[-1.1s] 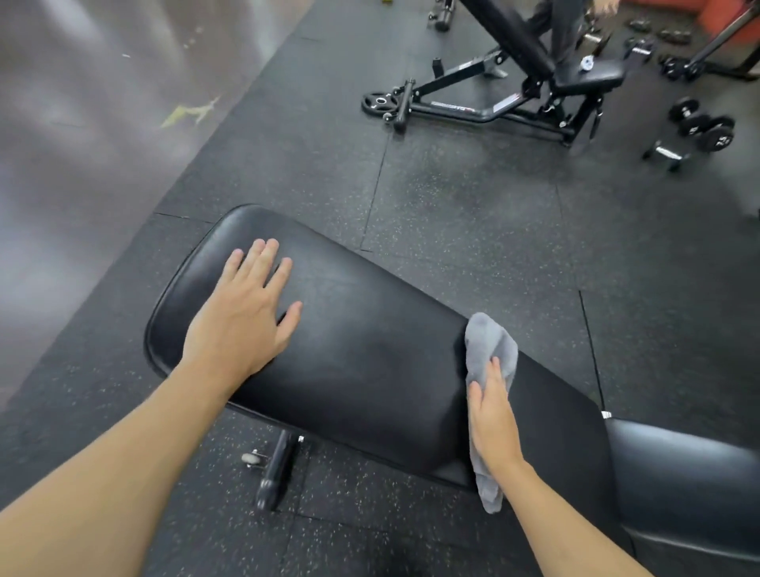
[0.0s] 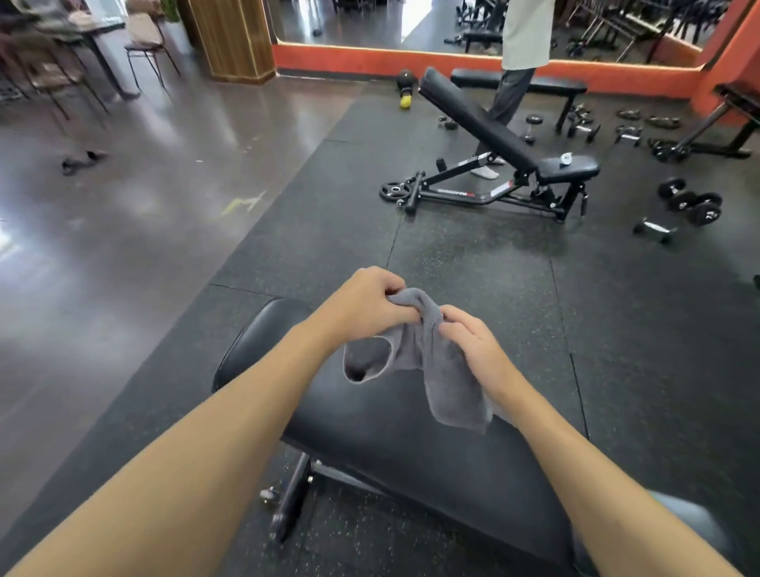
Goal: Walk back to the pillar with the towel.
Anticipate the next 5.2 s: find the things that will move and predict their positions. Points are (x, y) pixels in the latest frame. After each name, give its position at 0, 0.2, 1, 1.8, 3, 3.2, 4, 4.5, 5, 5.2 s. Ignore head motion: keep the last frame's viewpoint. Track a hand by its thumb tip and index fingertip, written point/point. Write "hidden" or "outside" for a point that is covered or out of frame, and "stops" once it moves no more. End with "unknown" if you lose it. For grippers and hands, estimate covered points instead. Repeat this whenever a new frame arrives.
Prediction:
gray towel: (425, 351) (392, 318) outside outside hidden hidden hidden hidden hidden hidden
left hand: (416, 316)/(384, 314) (404, 285)/(384, 283) outside unknown
right hand: (436, 326)/(420, 326) (407, 324)/(403, 300) outside outside unknown

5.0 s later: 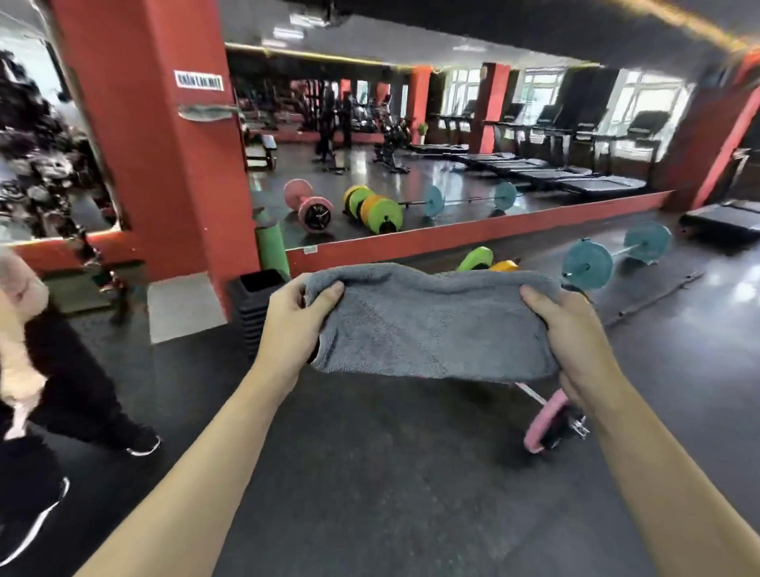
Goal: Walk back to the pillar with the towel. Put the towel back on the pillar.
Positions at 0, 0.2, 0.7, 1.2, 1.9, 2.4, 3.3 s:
gray towel: (431, 324) (375, 258) (333, 197) (273, 161) (233, 123) (216, 97) (210, 103)
left hand: (339, 284)/(344, 285) (307, 232)/(309, 230) (295, 188)/(292, 184) (236, 153)/(239, 150) (203, 110)/(208, 110) (189, 86)/(187, 91) (200, 95)/(196, 101)
right hand: (520, 290)/(506, 289) (436, 228)/(427, 229) (372, 180)/(367, 180) (301, 147)/(299, 149) (258, 115)/(256, 117) (238, 90)/(239, 95) (217, 98)/(222, 104)

